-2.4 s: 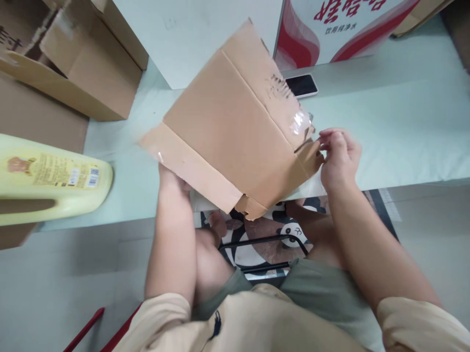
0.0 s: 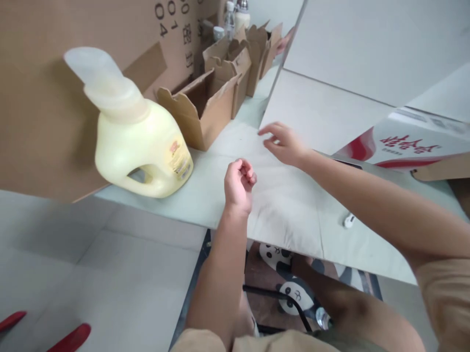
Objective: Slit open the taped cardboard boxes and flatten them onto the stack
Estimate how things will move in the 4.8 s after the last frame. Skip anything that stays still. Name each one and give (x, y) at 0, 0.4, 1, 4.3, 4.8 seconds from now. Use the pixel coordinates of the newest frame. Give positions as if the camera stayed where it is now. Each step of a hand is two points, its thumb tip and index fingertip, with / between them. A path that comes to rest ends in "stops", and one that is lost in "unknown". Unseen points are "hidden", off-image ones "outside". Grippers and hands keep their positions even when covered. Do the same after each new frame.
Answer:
brown cardboard box with torn tape: (202, 108) (198, 121) (364, 212) (360, 201) (402, 193)
left hand: (239, 161)/(246, 169) (223, 164)/(229, 177) (287, 158)/(280, 154) (290, 167)/(291, 160) (326, 194)/(314, 217)
right hand: (266, 143)/(256, 138) (227, 135)/(224, 138) (411, 251)/(421, 274) (394, 222)/(354, 215) (399, 232)/(386, 211)

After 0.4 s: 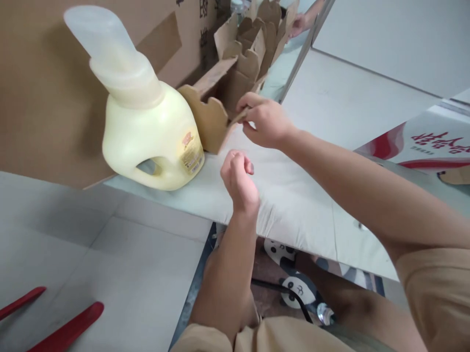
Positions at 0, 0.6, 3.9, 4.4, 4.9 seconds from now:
brown cardboard box with torn tape: (214, 106) (379, 215) (315, 187) (355, 178) (327, 193)
left hand: (240, 156)/(247, 170) (314, 152)/(306, 147) (310, 162)/(310, 155) (347, 193)/(331, 216) (353, 196)/(347, 165)
right hand: (243, 124)/(238, 127) (460, 265)/(463, 289) (425, 228)/(377, 216) (432, 239)/(417, 216) (405, 239)/(380, 225)

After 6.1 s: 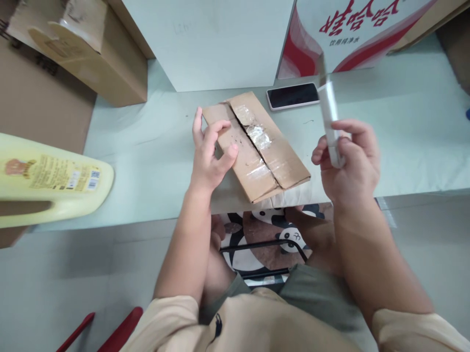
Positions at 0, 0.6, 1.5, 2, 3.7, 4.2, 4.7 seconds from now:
white utility knife: (330, 112) (351, 163) (342, 200) (349, 202) (317, 153) (315, 141) (315, 141)
right hand: (336, 139)/(330, 129) (329, 185)/(357, 175) (318, 186)/(299, 190) (320, 187)/(305, 191) (294, 170)/(309, 152) (279, 176)/(272, 163) (283, 196)/(280, 150)

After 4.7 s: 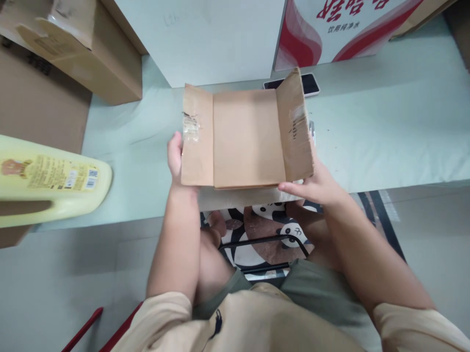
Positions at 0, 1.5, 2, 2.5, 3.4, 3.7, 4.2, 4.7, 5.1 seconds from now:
brown cardboard box with torn tape: (247, 137) (246, 150) (230, 148) (255, 174) (208, 105) (334, 49) outside outside outside
right hand: (279, 191)/(276, 144) (311, 147)/(303, 143) (316, 151)/(304, 163) (299, 152)/(316, 115) (276, 161)/(282, 175) (348, 169)/(356, 189) outside (437, 32)/(439, 30) (324, 94)/(319, 91)

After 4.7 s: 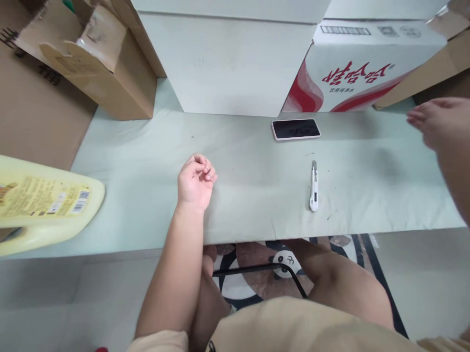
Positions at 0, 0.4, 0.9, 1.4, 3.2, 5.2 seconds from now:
scuffed brown taped cardboard box: (101, 66) (101, 66) (101, 66) (120, 102) (269, 187) (272, 182)
left hand: (206, 170)/(201, 168) (184, 178)/(182, 179) (123, 183)/(127, 182) (110, 193)/(100, 193) (214, 173)/(210, 161) (215, 177)/(210, 159)
right hand: (417, 107)/(419, 106) (331, 142)/(327, 139) (111, 102)/(109, 101) (133, 121)/(141, 135) unknown

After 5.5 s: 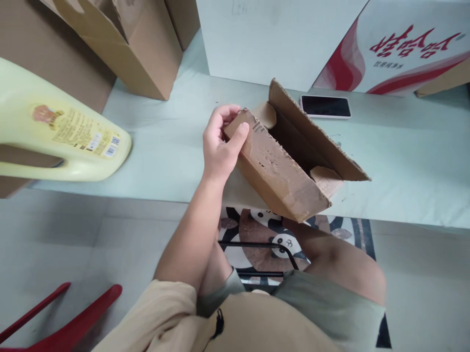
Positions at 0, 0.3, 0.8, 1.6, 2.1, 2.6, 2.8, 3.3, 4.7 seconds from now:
scuffed brown taped cardboard box: (292, 154) (292, 156) (291, 153) (275, 154) (328, 117) (310, 157) (312, 166) (318, 180) (337, 200)
white utility knife: (340, 151) (340, 151) (340, 151) (340, 151) (340, 151) (340, 151) (340, 151) (340, 151) (401, 191)
left hand: (248, 125)/(239, 113) (247, 125)/(238, 113) (248, 125)/(239, 114) (241, 121)/(241, 117) (259, 127)/(265, 162) unknown

